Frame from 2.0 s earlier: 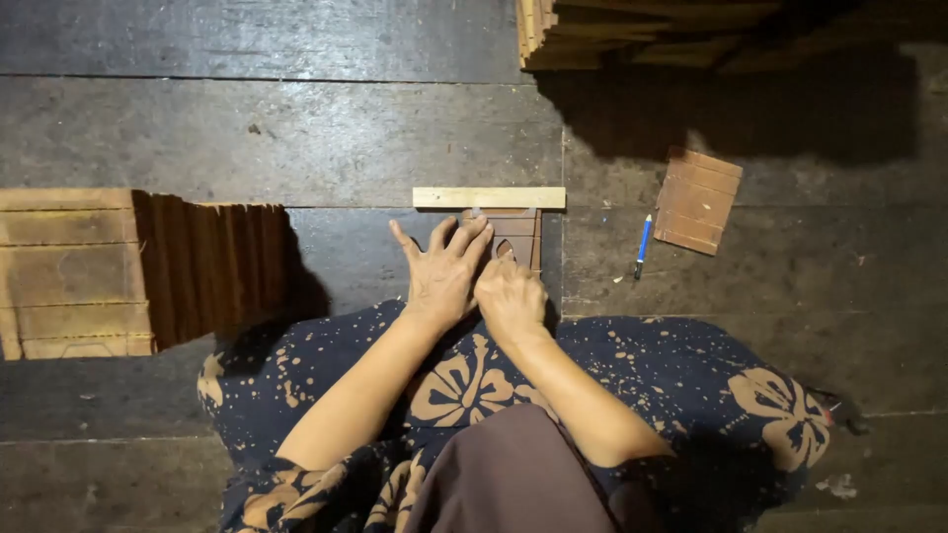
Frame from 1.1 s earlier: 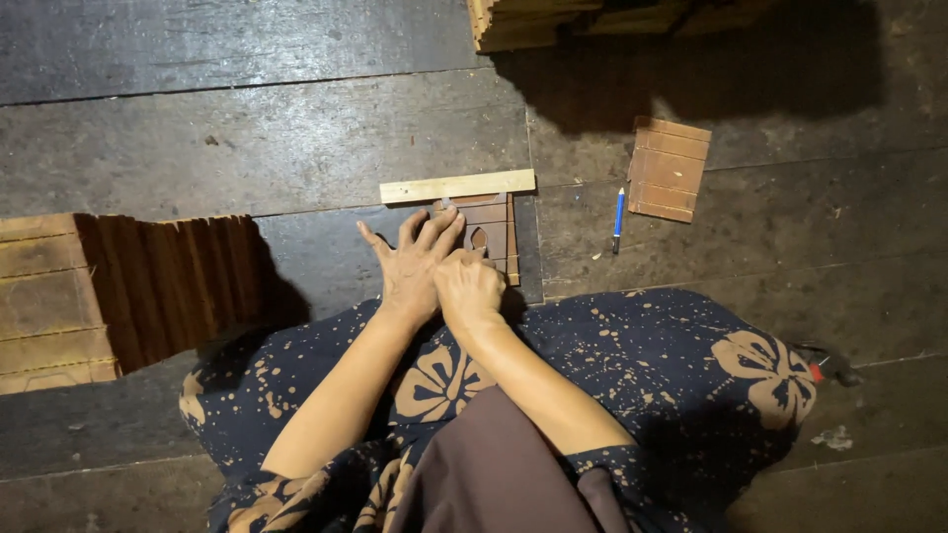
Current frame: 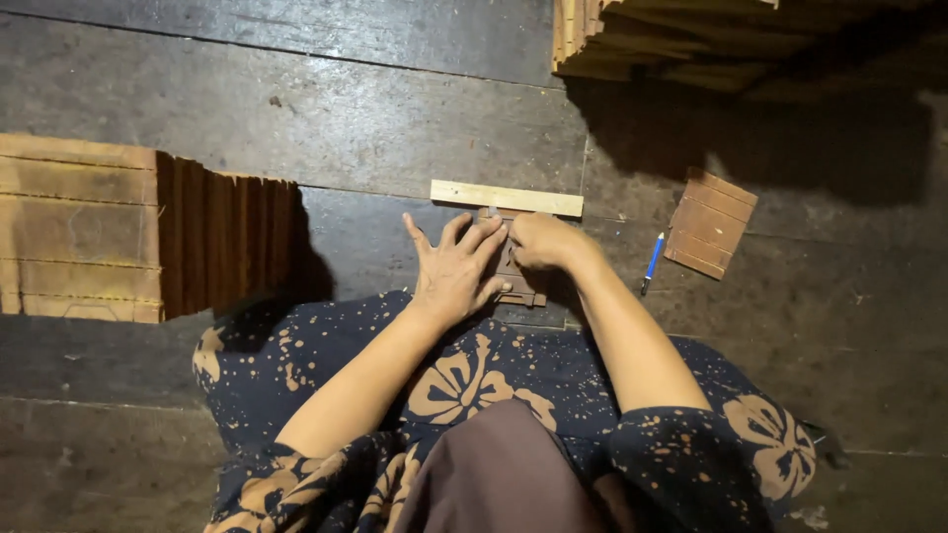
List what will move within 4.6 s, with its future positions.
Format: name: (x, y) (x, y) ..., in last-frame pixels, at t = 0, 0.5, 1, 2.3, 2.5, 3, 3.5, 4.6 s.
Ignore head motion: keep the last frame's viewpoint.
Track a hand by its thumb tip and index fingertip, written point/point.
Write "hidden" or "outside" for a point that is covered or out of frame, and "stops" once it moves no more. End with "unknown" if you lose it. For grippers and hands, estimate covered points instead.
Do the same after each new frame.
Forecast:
blue pencil: (531, 273) (518, 266) (547, 286) (503, 306) (517, 304) (522, 322) (508, 309) (569, 284)
right hand: (517, 256)/(525, 253) (515, 259)/(524, 271) (547, 298)/(547, 276) (503, 314)/(508, 313) (516, 312)/(519, 320) (518, 316)/(519, 316) (507, 315)/(505, 315) (561, 291)/(562, 274)

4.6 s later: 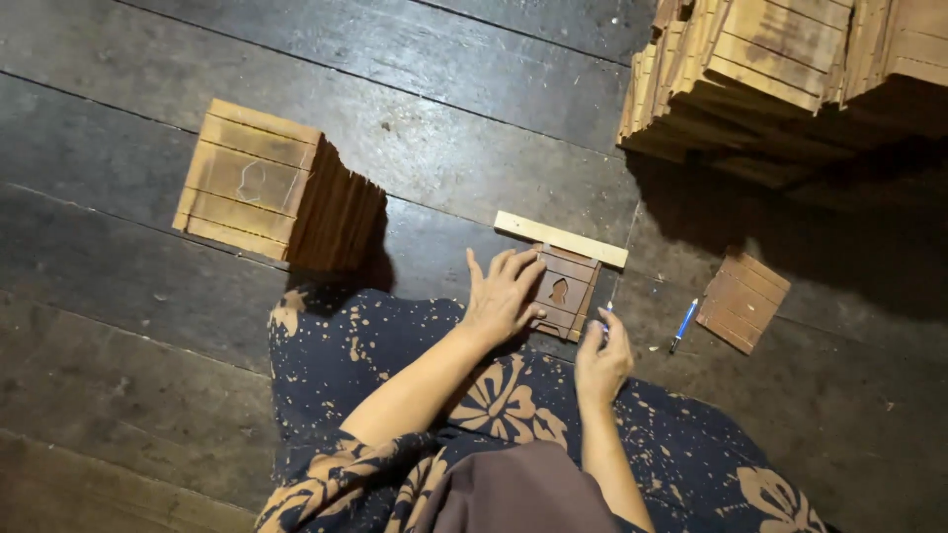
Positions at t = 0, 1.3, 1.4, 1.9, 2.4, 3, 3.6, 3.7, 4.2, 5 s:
blue pencil: (607, 320) (603, 309) (587, 322) (603, 327) (600, 329) (612, 328) (668, 295) (669, 295) (664, 296) (633, 310)
dark wooden template with cutout: (560, 290) (625, 302) stops
reddish-brown grooved wooden panel: (560, 293) (556, 289) (550, 290) (361, 213) (256, 170) (256, 159) (233, 172) stops
yellowish grooved wooden panel: (779, 41) (779, 41) (779, 41) (779, 41) (779, 41) (779, 41) (798, 22) (800, 21) (757, 67) (590, 304)
left hand: (541, 312)/(543, 265) (526, 306)/(523, 276) (538, 311)/(524, 271) (324, 247)/(296, 206) (306, 229)/(175, 134) (307, 202)/(214, 132) (817, 89)/outside (822, 100)/outside (619, 99)/(693, 62) (575, 344)/(557, 241)
right hand: (599, 326)/(602, 310) (579, 327)/(597, 301) (576, 325)/(590, 301) (589, 319)/(603, 301) (588, 321)/(601, 304) (601, 323)/(610, 305) (591, 311)/(658, 289) (593, 310)/(659, 290) (590, 309)/(652, 290) (614, 321)/(630, 298)

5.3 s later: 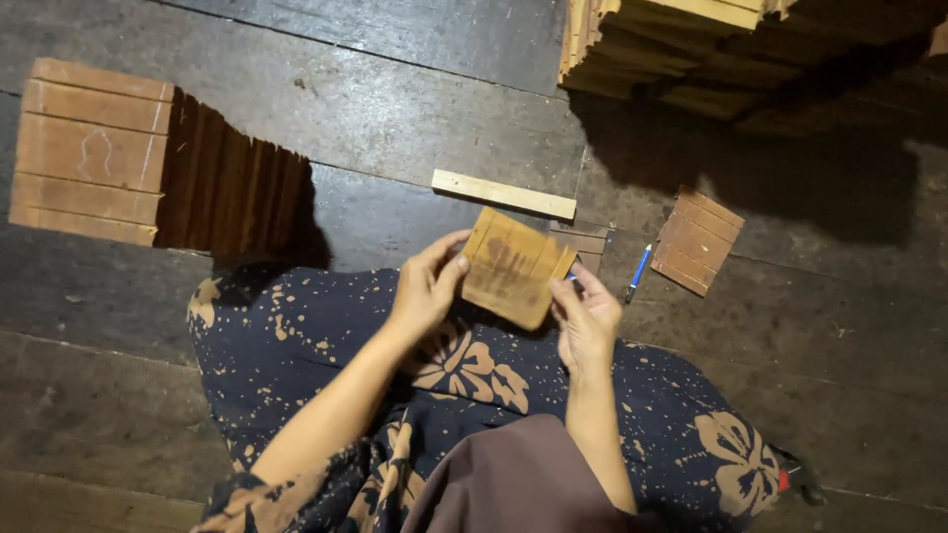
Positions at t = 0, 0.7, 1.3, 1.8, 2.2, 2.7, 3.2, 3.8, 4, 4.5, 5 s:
blue pencil: (572, 278) (622, 270) (618, 289) (539, 252) (534, 269) (529, 275) (544, 263) (543, 249) (537, 226) (536, 224) (505, 317)
dark wooden template with cutout: (582, 252) (576, 262) (584, 275) (494, 253) stops
yellowish grooved wooden panel: (515, 268) (496, 257) (492, 248) (484, 248) (486, 252) (490, 251) stops
left hand: (475, 261)/(480, 231) (487, 322)/(492, 243) (462, 295)/(467, 241) (452, 284)/(454, 227) (469, 309)/(470, 237) (470, 298)/(475, 240) (479, 298)/(480, 239) (486, 289)/(482, 238) stops
right hand: (553, 281)/(573, 265) (547, 287)/(612, 261) (556, 301)/(619, 277) (467, 282)/(522, 244) (495, 301)/(522, 270) (502, 298)/(522, 268) (548, 275)/(550, 258) (547, 256)/(549, 246) (542, 236)/(540, 225) (542, 234)/(538, 226) (515, 327)/(506, 320)

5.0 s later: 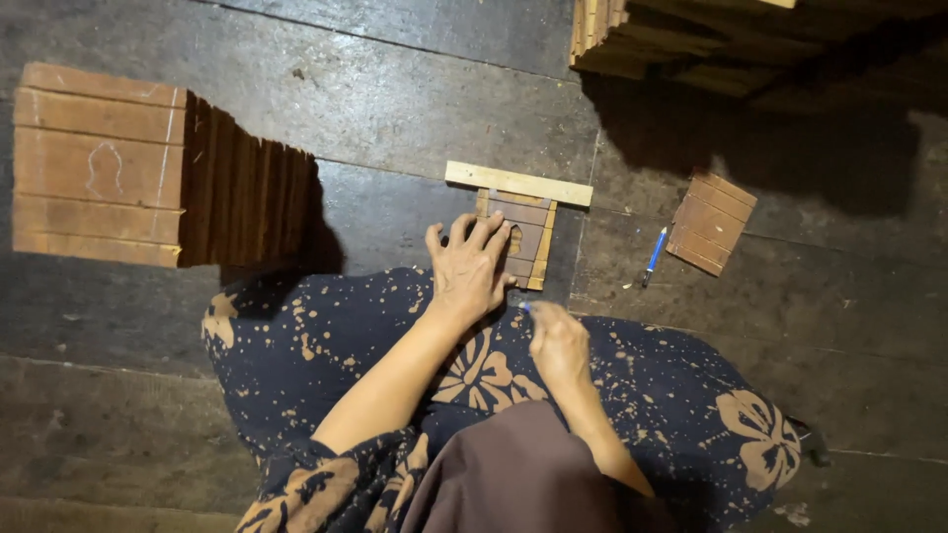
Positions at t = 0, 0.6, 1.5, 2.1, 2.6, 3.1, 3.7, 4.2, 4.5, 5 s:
blue pencil: (526, 306) (555, 211) hidden hidden hidden hidden hidden (563, 226) (530, 196) (503, 192)
left hand: (506, 279)/(504, 230) (507, 278)/(505, 230) (504, 197)/(509, 203) (497, 193)/(525, 119) (499, 199)/(525, 110) (509, 181)/(529, 113) (513, 176)/(533, 113) (512, 210)/(508, 211) (493, 245)/(509, 213) (495, 243)/(509, 213)
right hand: (537, 316)/(526, 310) (560, 217)/(556, 214) (486, 299)/(495, 266) (480, 248)/(486, 250) (473, 238)/(480, 238) (484, 258)/(480, 271) (475, 289)/(473, 300) (565, 234)/(560, 223) (527, 199)/(522, 193) (511, 193)/(507, 191)

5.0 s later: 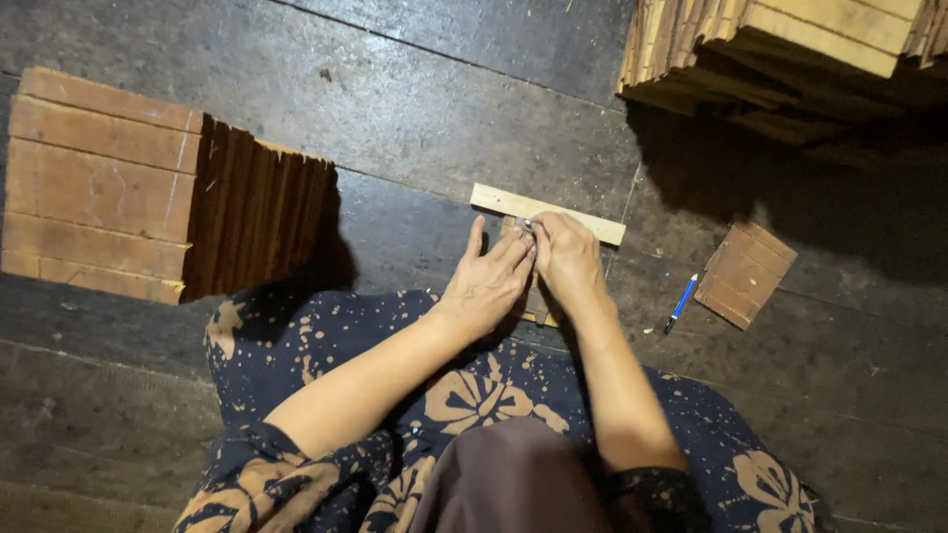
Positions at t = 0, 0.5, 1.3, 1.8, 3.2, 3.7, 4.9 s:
blue pencil: (529, 227) (548, 231) (579, 237) (545, 278) (533, 289) hidden (542, 269)
left hand: (514, 281)/(533, 251) (515, 281)/(534, 253) (518, 283)/(534, 252) (510, 307)/(522, 260) (512, 302)/(522, 264) (512, 305)/(522, 261) (505, 300)/(525, 259)
right hand: (536, 228)/(533, 226) (564, 225)/(560, 241) (580, 247)/(579, 233) (546, 285)/(547, 277) (537, 299)/(541, 305) (549, 292)/(548, 293) (529, 281)/(534, 270)

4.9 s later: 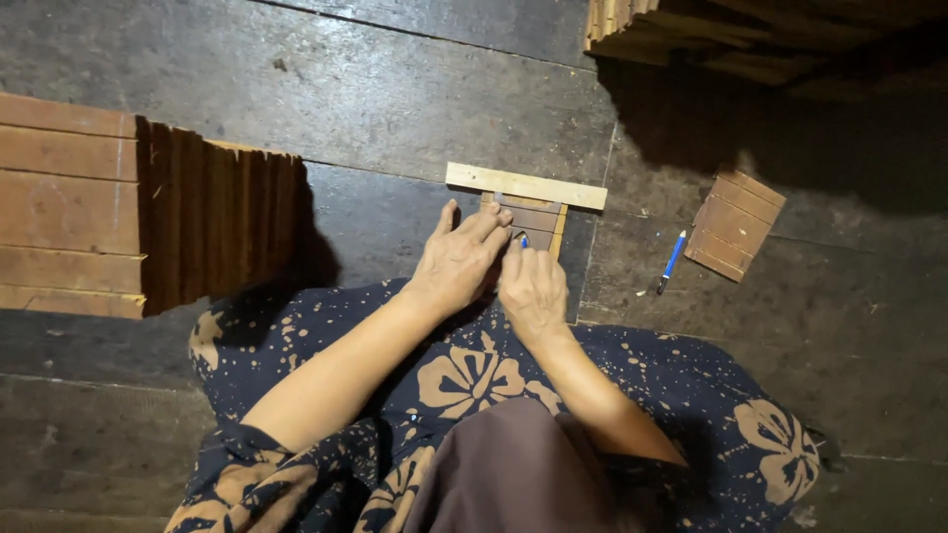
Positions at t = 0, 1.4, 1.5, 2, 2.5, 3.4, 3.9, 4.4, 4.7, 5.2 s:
blue pencil: (524, 241) hidden hidden hidden hidden (551, 305) (520, 306) (503, 307) (515, 296) (548, 318)
right hand: (512, 256)/(516, 244) (507, 264)/(506, 268) (505, 266)/(506, 271) (503, 247)/(507, 246) (526, 242)/(538, 250) (547, 313)/(546, 293) (516, 310)/(522, 306) (503, 316)/(506, 312) (512, 305)/(511, 310) (547, 324)/(551, 316)

